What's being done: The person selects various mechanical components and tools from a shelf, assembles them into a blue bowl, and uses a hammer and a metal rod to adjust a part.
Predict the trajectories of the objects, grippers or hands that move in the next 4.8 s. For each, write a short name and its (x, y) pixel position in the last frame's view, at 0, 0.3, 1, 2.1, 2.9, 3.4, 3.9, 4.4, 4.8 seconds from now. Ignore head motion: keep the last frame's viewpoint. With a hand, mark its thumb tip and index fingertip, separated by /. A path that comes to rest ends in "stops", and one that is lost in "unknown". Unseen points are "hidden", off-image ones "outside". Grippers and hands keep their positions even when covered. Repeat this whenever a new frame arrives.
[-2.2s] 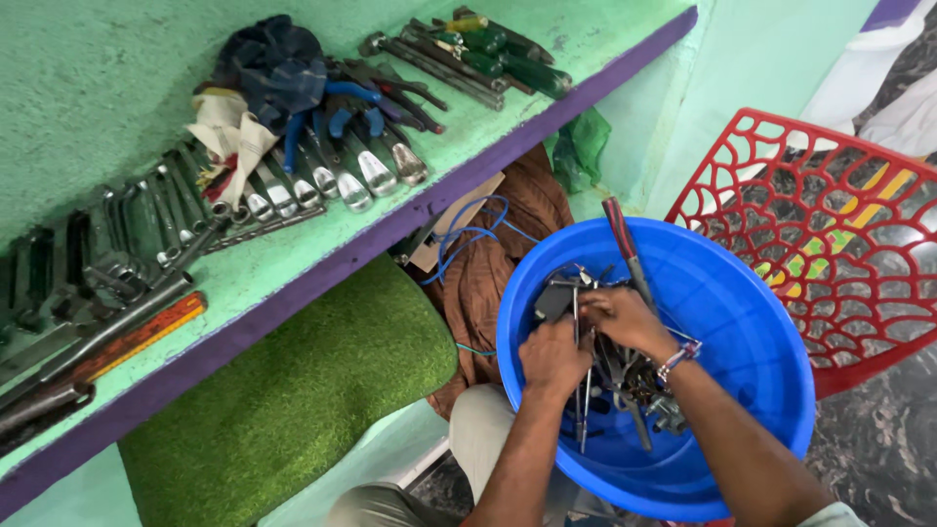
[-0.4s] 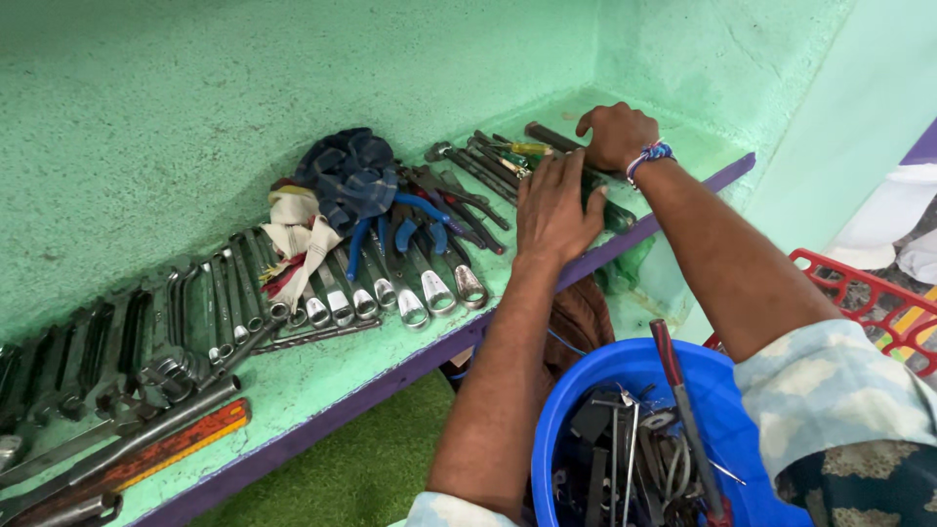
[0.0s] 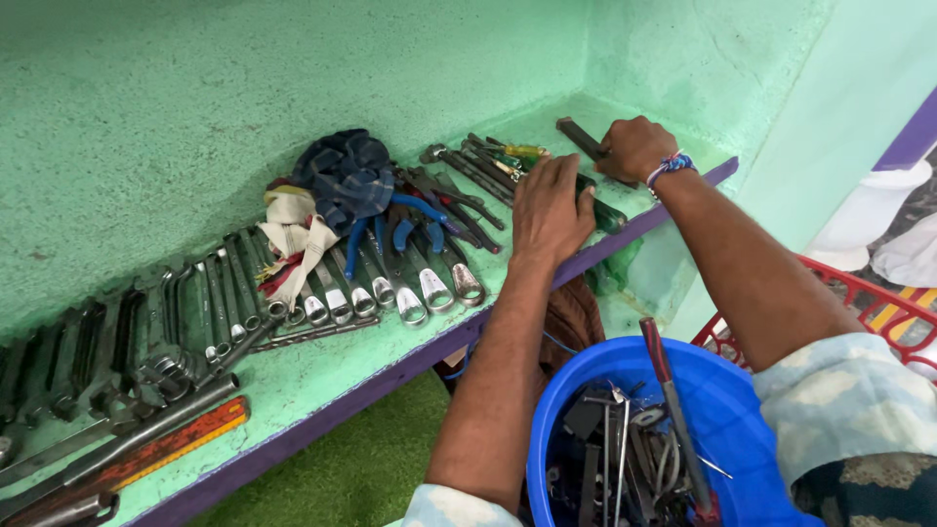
flat dark metal file: (591, 146) (614, 164) (700, 358) (603, 429) hidden hidden hidden hidden hidden
yellow-handled screwdriver: (521, 151) (521, 151) (521, 151) (521, 151) (521, 151) (521, 151) (521, 151) (520, 157) (540, 155)
left hand: (587, 191)/(573, 155) (581, 187)/(574, 154) (644, 410)/(637, 380) (615, 429)/(610, 423) (597, 466)/(593, 441) (633, 444)/(633, 435) (597, 250)/(578, 232) (586, 228)/(531, 186) (560, 232)/(542, 205)
right hand: (599, 172)/(602, 154) (621, 186)/(624, 171) (726, 391)/(705, 370) (614, 476)/(620, 449) (629, 464)/(610, 444) (644, 443)/(632, 423) (635, 301)/(620, 276) (525, 169)/(518, 139) (559, 152)/(551, 146)

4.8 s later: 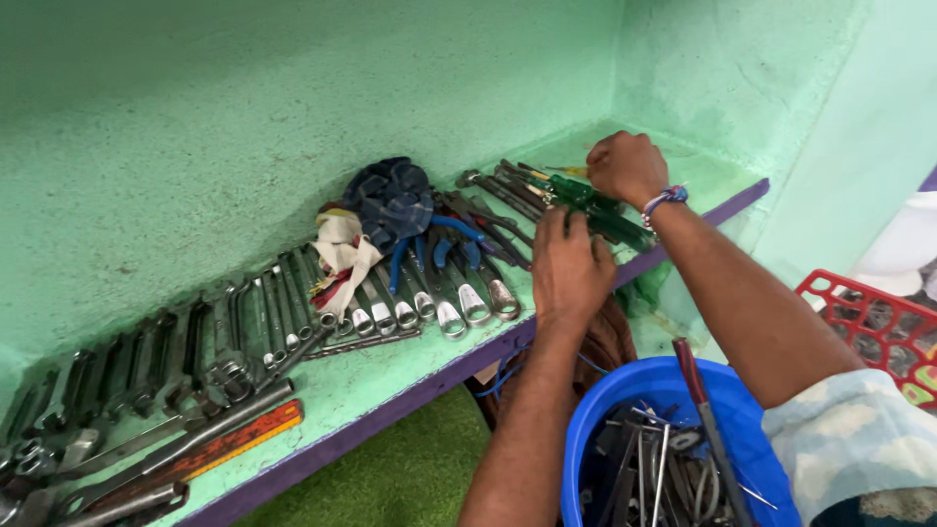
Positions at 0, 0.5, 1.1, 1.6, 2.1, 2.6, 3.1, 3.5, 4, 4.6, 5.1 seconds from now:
yellow-handled screwdriver: (578, 171) (655, 191) (692, 339) (666, 399) (652, 461) (637, 507) stops
left hand: (599, 240)/(581, 214) (607, 262)/(607, 253) (662, 358)/(659, 332) (664, 425)/(660, 414) (638, 425)/(638, 427) (639, 424)/(637, 419) (654, 421)/(643, 423) (650, 304)/(646, 296) (555, 225)/(534, 187) (543, 226)/(522, 193) (600, 239)/(601, 225)
right hand: (597, 168)/(589, 162) (677, 222)/(679, 194) (696, 357)/(682, 327) (674, 406)/(657, 392) (657, 456)/(652, 447) (667, 473)/(654, 461) (663, 433)/(656, 422) (671, 330)/(664, 320) (591, 191)/(581, 180) (549, 191)/(553, 185) (622, 199)/(624, 185)

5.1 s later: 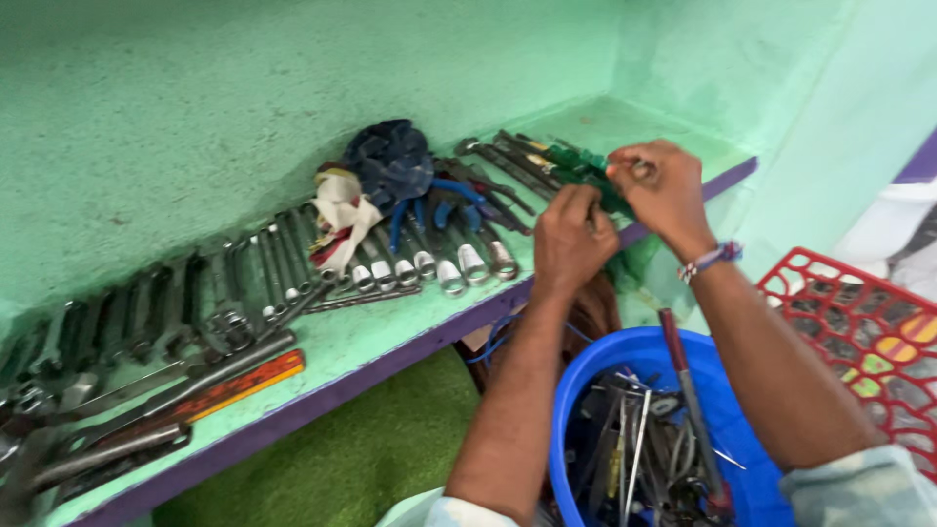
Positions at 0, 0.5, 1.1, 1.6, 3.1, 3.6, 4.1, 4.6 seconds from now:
small green screwdriver: (619, 171) (632, 295) (631, 412) (647, 445) hidden hidden hidden hidden
left hand: (593, 208)/(595, 194) (623, 297)/(615, 272) (628, 390)/(627, 378) (627, 414)/(625, 403) (622, 308)/(623, 296) (564, 186)/(530, 141) (570, 198)/(520, 147) (565, 204)/(518, 148)
right hand: (614, 172)/(616, 158) (654, 323)/(645, 310) (634, 405)/(635, 375) (648, 429)/(648, 416) (641, 342)/(635, 336) (602, 203)/(600, 186) (562, 171)/(569, 160) (572, 177)/(577, 168)

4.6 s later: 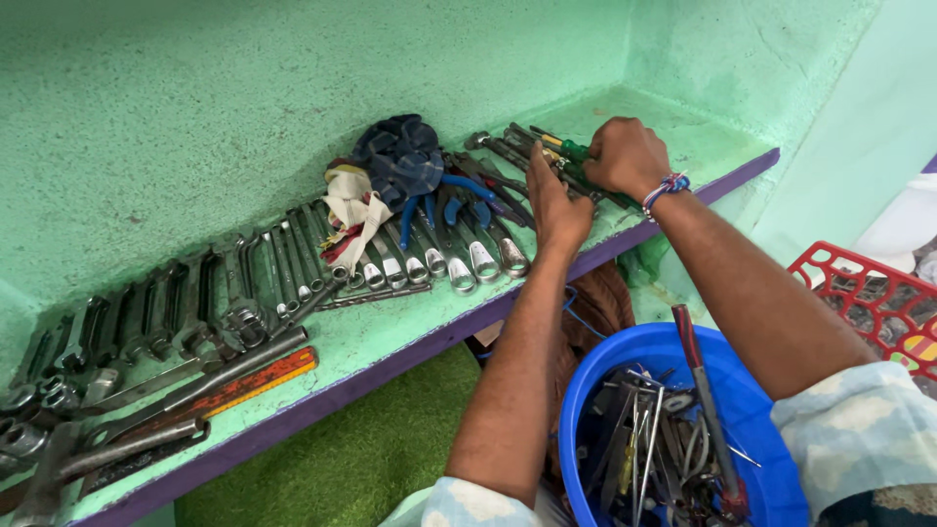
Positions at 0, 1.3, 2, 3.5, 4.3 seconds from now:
larger dark green screwdriver: (580, 152) (663, 355) (655, 386) (648, 452) hidden
left hand: (584, 197)/(535, 140) (665, 326)/(668, 303) (665, 385)/(661, 371) (653, 404)/(654, 396) (657, 414)/(659, 405)
right hand: (591, 169)/(596, 160) (675, 392)/(692, 361) (662, 417)/(667, 383) (655, 438)/(665, 433) (799, 481)/(798, 462)

